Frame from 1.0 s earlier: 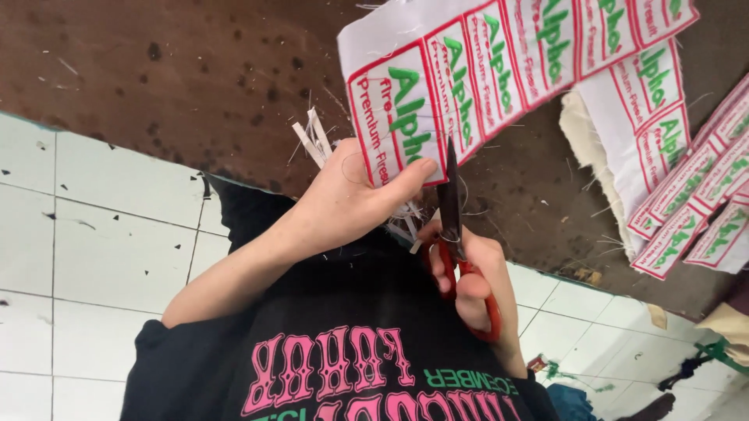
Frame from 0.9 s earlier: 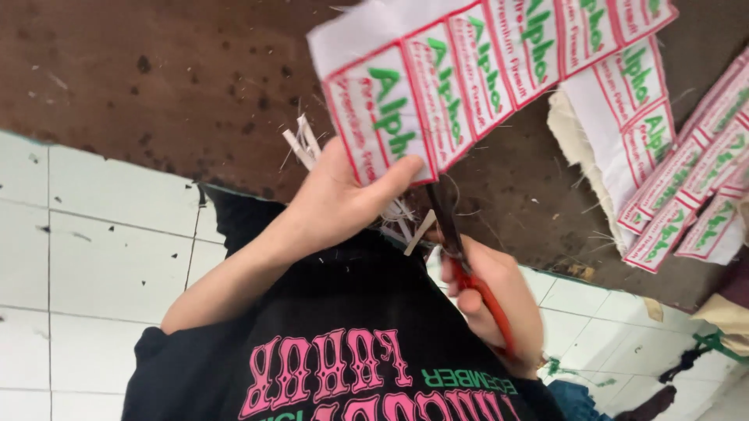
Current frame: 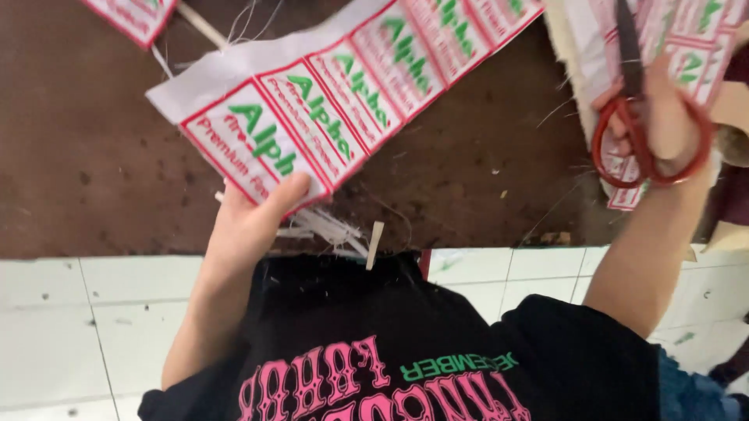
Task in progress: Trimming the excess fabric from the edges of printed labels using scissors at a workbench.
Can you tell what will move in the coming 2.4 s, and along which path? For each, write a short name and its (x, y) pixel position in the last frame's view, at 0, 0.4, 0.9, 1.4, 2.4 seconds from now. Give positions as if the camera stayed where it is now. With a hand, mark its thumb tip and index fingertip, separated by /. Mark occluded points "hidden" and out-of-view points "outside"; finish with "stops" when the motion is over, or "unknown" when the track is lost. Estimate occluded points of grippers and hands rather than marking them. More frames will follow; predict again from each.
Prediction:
long strip of Alpha labels: (349, 89) (348, 89) (347, 94) (345, 95) (330, 94)
red-handled scissors: (635, 99) (526, 202) (392, 259) (365, 251) (358, 252)
white label sheet with frayed cream backing: (599, 53) (457, 73) stops
left hand: (303, 178)/(297, 145) (293, 175)/(308, 161) (316, 191)/(325, 203) (319, 192)/(329, 202) (312, 195)/(315, 223)
right hand: (663, 58)/(599, 110) (583, 237)/(498, 198) (422, 289)/(373, 261) (377, 282)/(346, 251) (373, 279)/(344, 253)

